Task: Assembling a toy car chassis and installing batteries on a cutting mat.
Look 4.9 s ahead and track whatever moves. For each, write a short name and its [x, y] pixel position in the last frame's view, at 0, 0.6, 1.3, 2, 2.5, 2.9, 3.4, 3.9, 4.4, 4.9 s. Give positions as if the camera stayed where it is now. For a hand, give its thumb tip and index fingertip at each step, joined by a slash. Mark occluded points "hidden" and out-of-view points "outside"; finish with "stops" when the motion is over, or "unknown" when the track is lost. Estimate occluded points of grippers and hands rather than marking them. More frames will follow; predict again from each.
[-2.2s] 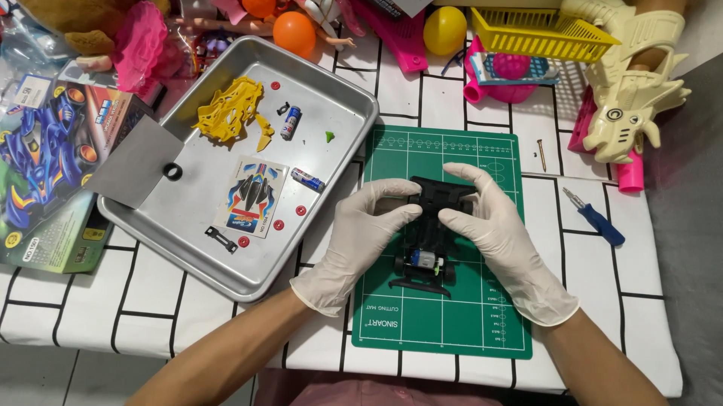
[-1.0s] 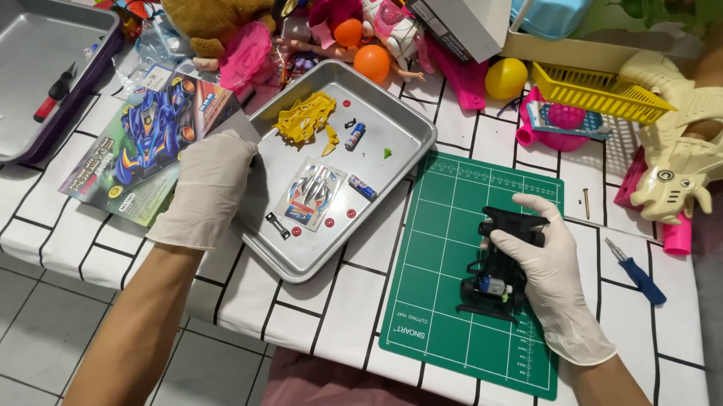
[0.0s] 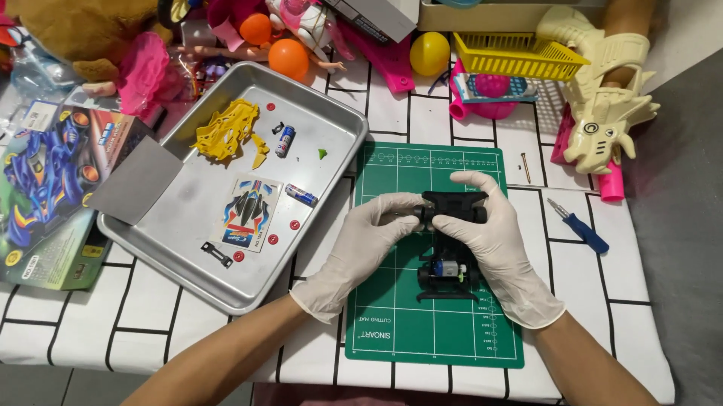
left hand: [421, 221]/[424, 197] [422, 228]/[419, 204] [422, 233]/[413, 208] [423, 229]/[416, 203] [424, 232]/[415, 206] [425, 236]/[414, 209] [420, 234]/[411, 208] [420, 229]/[412, 204] [418, 233]/[411, 209] [420, 228]/[411, 203]
right hand: [421, 226]/[452, 174] [422, 229]/[447, 182] [420, 231]/[447, 189] [424, 225]/[453, 187] [425, 228]/[451, 190] [421, 228]/[449, 192] [425, 227]/[453, 191] [421, 226]/[451, 192] stops

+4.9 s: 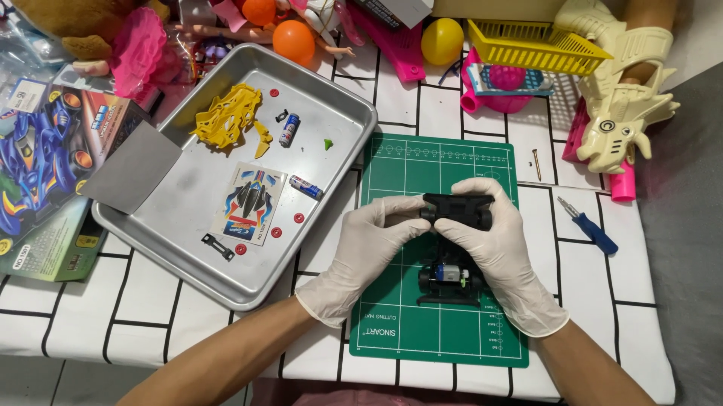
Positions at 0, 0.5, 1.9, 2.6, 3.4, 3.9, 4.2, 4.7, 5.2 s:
black toy car chassis: [453, 249] [451, 251] [450, 251] [434, 243] [425, 243] stops
left hand: [430, 226]/[421, 199] [429, 231]/[416, 205] [434, 233]/[421, 206] [406, 205]/[419, 201] [421, 213]/[415, 198] [418, 209]/[412, 186] [412, 210]/[408, 187] [414, 206]/[410, 192] [413, 214]/[410, 193]
right hand: [429, 226]/[457, 190] [428, 226]/[454, 193] [431, 225]/[457, 188] [462, 206]/[451, 195] [459, 216]/[451, 205] [456, 217]/[452, 197] [457, 218]/[459, 194] stops

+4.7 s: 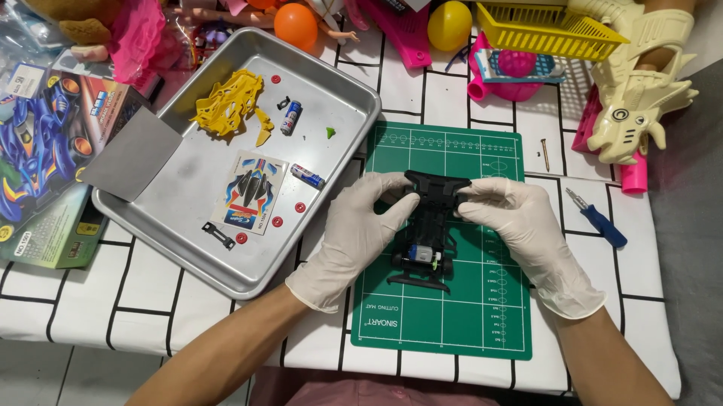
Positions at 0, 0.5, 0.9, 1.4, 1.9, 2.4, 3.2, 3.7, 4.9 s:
blue and white AA battery: [307, 176] [307, 176] [307, 176] [307, 176] [307, 176] [307, 176] [307, 176] [309, 179] [448, 217]
left hand: [418, 195]/[414, 181] [417, 204]/[414, 182] [414, 201]/[413, 180] [410, 202]/[410, 181] [403, 204]/[403, 185] [407, 213]/[410, 183] [414, 204]/[424, 182] [301, 187]/[316, 177] [450, 203]/[459, 199]
right hand: [457, 212]/[461, 189] [460, 210]/[464, 188] [459, 209]/[464, 184] [455, 209]/[461, 184] [457, 211]/[458, 187] [457, 207]/[458, 187] [460, 202]/[459, 182] [470, 198]/[465, 183] [455, 230]/[455, 208]

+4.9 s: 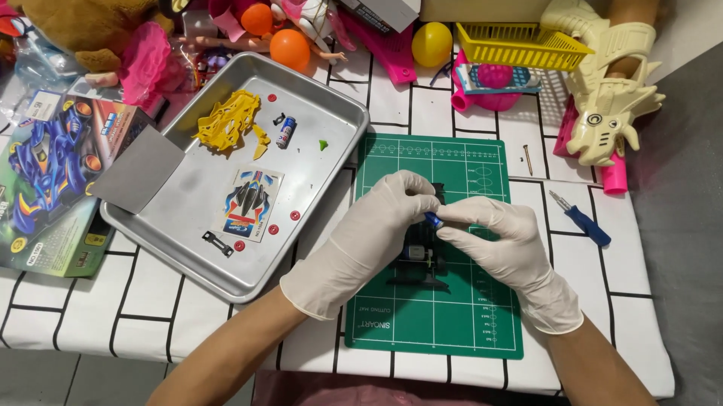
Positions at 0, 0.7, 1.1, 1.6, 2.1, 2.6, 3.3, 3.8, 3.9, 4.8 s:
blue and white AA battery: [432, 219] [427, 213] [435, 212] [427, 224] [422, 222] [419, 226] stops
left hand: [433, 206]/[442, 202] [425, 213]/[421, 182] [406, 203]/[411, 171] [401, 221]/[410, 182] [401, 222]/[409, 184] [402, 224]/[408, 187] [401, 227]/[408, 184] [402, 226]/[408, 182] [402, 227]/[409, 183] [249, 119]/[267, 115]
right hand: [440, 231]/[437, 209] [434, 227]/[435, 211] [448, 221]/[442, 205] [438, 234]/[428, 221] [433, 234]/[420, 224] [429, 240]/[416, 228] [428, 238]/[421, 230] [427, 240]/[421, 230] [427, 239]/[421, 229] [446, 223]/[441, 210]

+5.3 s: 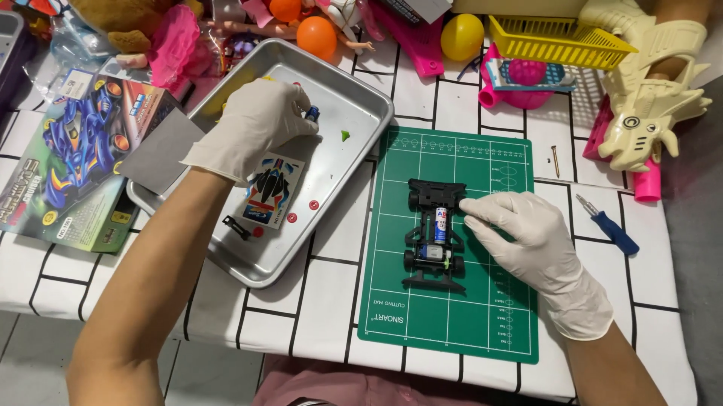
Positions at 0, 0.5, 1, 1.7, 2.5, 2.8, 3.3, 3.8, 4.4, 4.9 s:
blue and white AA battery: [311, 116] [327, 113] [414, 192] [429, 220] [419, 220] [419, 220] [421, 221] [425, 223] [430, 225] [435, 227]
left hand: [309, 130]/[305, 108] [327, 128]/[329, 106] [417, 200]/[424, 162] [415, 213]/[421, 164] [407, 236]/[416, 179] [406, 235]/[417, 182] [404, 236]/[415, 181] [437, 242]/[407, 168] [436, 241]/[412, 179] [445, 244]/[414, 165]
right hand: [471, 214]/[459, 205] [474, 213]/[463, 205] [452, 229]/[457, 207] [431, 237]/[428, 210] [424, 233]/[420, 216] [426, 234]/[419, 223] [429, 234]/[426, 234] [448, 222]/[441, 210] [460, 214]/[463, 185] [465, 215]/[485, 182]

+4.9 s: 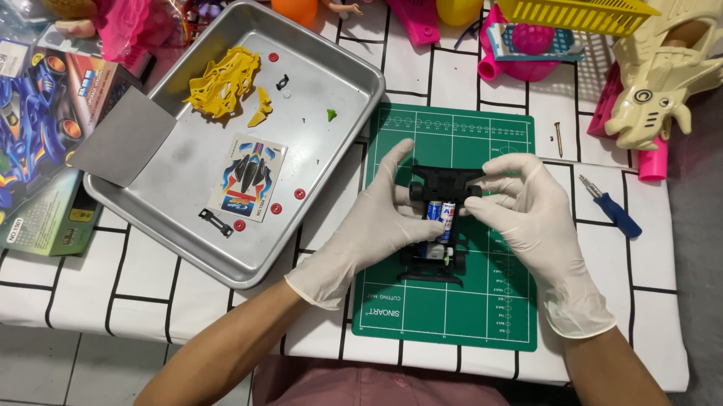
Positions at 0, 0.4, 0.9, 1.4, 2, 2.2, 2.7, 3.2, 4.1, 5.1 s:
black toy car chassis: [438, 224] [435, 222] [438, 233] [439, 235] [445, 234] [445, 236] [446, 239] [448, 239] [428, 213] [429, 209]
small black tire: [416, 192] [414, 190] [417, 200] [417, 201] [422, 202] [424, 205] [423, 207] [427, 205] [399, 181] [397, 179]
blue and white AA battery: [447, 220] [444, 216] [448, 226] [449, 227] [453, 226] [452, 229] [455, 232] [454, 235] [438, 203] [438, 199]
blue and white AA battery: [434, 218] [431, 215] [434, 224] [434, 226] [439, 225] [439, 228] [441, 231] [442, 232] [421, 206] [421, 201]
left hand: [445, 237]/[410, 148] [455, 240]/[426, 165] [451, 252]/[448, 220] [455, 253]/[448, 226] [464, 249]/[453, 224] [461, 249]/[449, 228] [462, 252]/[448, 230] [462, 256]/[452, 229] [453, 219]/[433, 191] [450, 212]/[429, 185]
right hand: [465, 204]/[487, 167] [467, 206]/[491, 164] [463, 208]/[463, 164] [464, 209]/[461, 170] [454, 212]/[466, 170] [449, 213]/[464, 172] [446, 218]/[463, 175] [448, 219]/[468, 169] [412, 258]/[428, 175] [413, 247]/[430, 181]

